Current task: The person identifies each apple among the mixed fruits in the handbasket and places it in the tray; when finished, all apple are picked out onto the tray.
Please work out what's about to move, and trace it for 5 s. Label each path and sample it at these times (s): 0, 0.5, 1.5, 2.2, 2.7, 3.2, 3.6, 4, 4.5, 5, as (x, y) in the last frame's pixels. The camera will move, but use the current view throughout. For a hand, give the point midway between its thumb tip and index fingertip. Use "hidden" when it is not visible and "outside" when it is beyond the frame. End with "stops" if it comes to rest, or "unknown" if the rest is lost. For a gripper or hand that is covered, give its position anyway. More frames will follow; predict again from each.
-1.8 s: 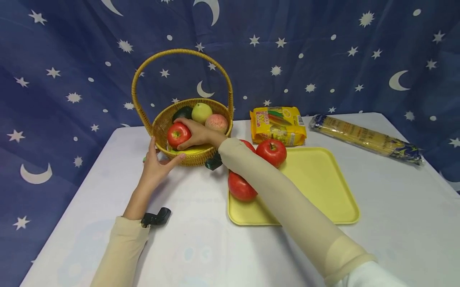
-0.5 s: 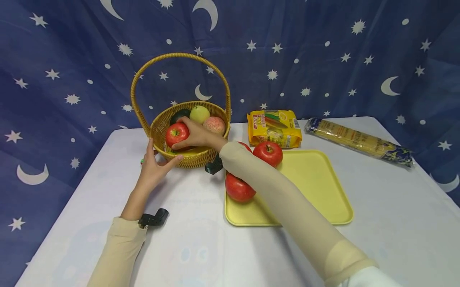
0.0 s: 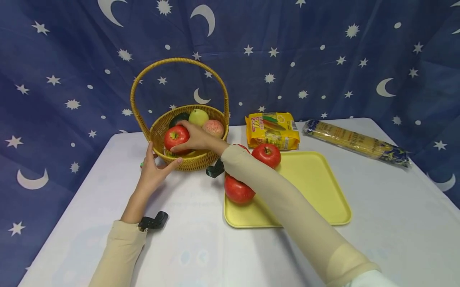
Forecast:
red apple: (177, 140) (178, 139) (183, 138) (186, 139) (193, 139) (198, 136) (204, 138) (206, 139) (207, 138) (213, 137)
right hand: (173, 137) (175, 136) (179, 136) (182, 135) (189, 136) (195, 132) (201, 134) (203, 135) (204, 135) (210, 133)

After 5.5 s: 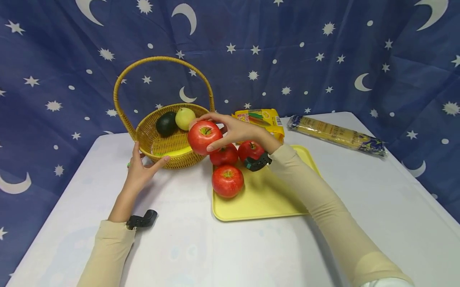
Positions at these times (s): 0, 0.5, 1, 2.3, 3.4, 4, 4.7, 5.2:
red apple: (205, 137) (212, 137) (222, 139) (241, 145) (253, 154) (259, 163) (263, 177) (265, 179)
right hand: (202, 135) (210, 135) (219, 135) (238, 143) (250, 151) (256, 161) (259, 175) (263, 177)

